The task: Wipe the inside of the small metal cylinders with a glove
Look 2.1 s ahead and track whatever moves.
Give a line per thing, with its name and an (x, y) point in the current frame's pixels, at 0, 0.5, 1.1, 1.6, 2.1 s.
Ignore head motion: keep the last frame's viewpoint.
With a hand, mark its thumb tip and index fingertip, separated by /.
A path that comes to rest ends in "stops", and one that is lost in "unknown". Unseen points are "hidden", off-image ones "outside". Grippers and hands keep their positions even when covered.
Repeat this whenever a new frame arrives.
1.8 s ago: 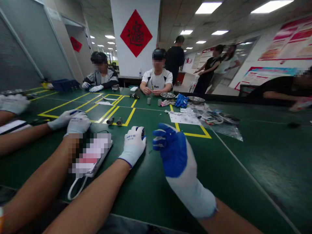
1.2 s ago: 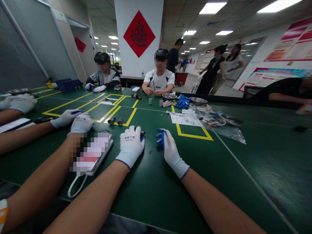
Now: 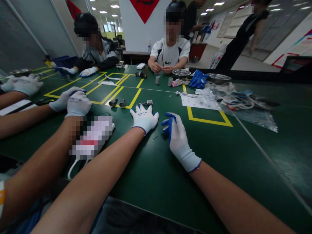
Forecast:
small metal cylinder with black stem: (149, 103) (146, 88) (127, 79) stops
small metal cylinder with black stem: (122, 103) (122, 103) hidden hidden (165, 119)
left hand: (158, 112)/(150, 106) (155, 96)/(145, 93) (137, 102)/(132, 98) (135, 106)/(131, 102) (163, 120)/(166, 114)
right hand: (172, 117)/(166, 115) (174, 119)/(167, 115) (172, 118)/(166, 116) (170, 118)/(164, 116) (166, 122)/(172, 110)

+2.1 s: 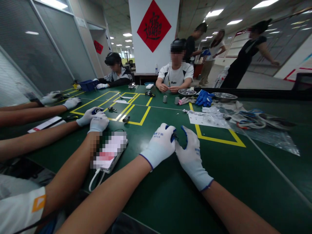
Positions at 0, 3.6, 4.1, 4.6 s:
small metal cylinder with black stem: (174, 136) hidden hidden (195, 143)

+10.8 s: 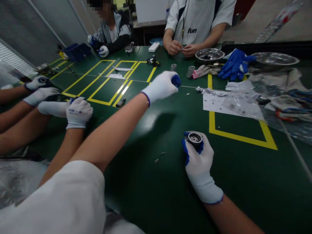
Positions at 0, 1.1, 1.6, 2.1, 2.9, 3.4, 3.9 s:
small metal cylinder with black stem: (195, 141) (191, 142) (191, 140) (191, 141) (182, 146) (182, 147) (188, 145)
left hand: (171, 87)/(174, 84) (167, 135)/(170, 132) (170, 137)/(171, 131) (168, 138)/(169, 134) (182, 149)/(177, 149) (183, 150)/(179, 154) (192, 161)/(191, 151)
right hand: (186, 137)/(185, 135) (182, 138)/(180, 136) (181, 138)/(180, 135) (182, 139)/(180, 136) (173, 144)/(172, 145) (173, 145)/(172, 147) (175, 143)/(177, 143)

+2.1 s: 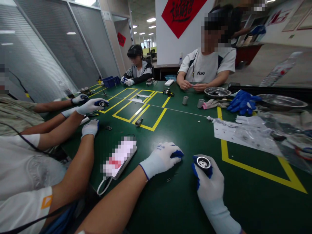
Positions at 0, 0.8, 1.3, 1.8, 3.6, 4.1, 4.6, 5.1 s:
small metal cylinder with black stem: (204, 165) (194, 167) (195, 169) (201, 168) (206, 167) (205, 163) (191, 157) (194, 163)
left hand: (181, 159)/(182, 155) (194, 168)/(190, 168) (196, 171)/(192, 174) (204, 181)/(203, 173) (160, 100)/(157, 98) (206, 132)/(210, 127) (185, 152)/(185, 150) (192, 164)/(193, 163)
right hand: (194, 161)/(193, 158) (185, 163)/(185, 164) (186, 166)/(185, 167) (188, 163)/(190, 164) (197, 160)/(196, 160) (197, 162)/(197, 159) (185, 159)/(185, 158) (185, 161)/(190, 166)

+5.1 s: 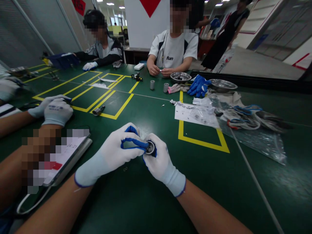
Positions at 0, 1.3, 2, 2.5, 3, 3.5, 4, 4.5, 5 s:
left hand: (145, 151)/(147, 150) (147, 152)/(148, 161) (130, 153)/(133, 146) (124, 164)/(132, 158) (139, 149)/(143, 146) (146, 155)/(149, 157) (147, 154)/(144, 162) stops
right hand: (141, 149)/(145, 152) (138, 153)/(144, 156) (146, 150)/(146, 150) (146, 151)/(147, 152) (143, 149)/(143, 150) (137, 151)/(143, 154) stops

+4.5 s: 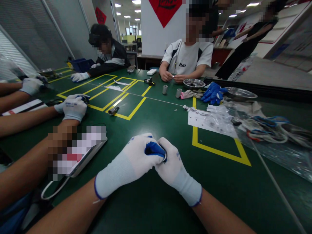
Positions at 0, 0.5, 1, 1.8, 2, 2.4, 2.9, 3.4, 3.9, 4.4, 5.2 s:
small metal cylinder with black stem: (164, 156) (164, 156) (163, 155) (163, 153) (164, 152) (165, 153) (166, 152) (166, 153) (167, 150) (166, 148) (168, 145)
left hand: (163, 158)/(161, 162) (164, 158)/(160, 163) (162, 156)/(159, 158) (162, 154)/(158, 154) (162, 153)/(159, 151) (161, 149)/(163, 151) (165, 158)/(167, 157) (164, 159)/(167, 159) (166, 160)/(170, 156) (164, 157)/(168, 156) (158, 145)/(165, 133)
right hand: (151, 153)/(156, 157) (151, 153)/(156, 157) (151, 152)/(157, 157) (154, 152)/(156, 154) (155, 151)/(158, 153) (155, 150)/(157, 152) (158, 149)/(158, 151) (156, 149)/(157, 152) (159, 147)/(159, 149) (162, 147)/(161, 146) (161, 141)/(162, 142)

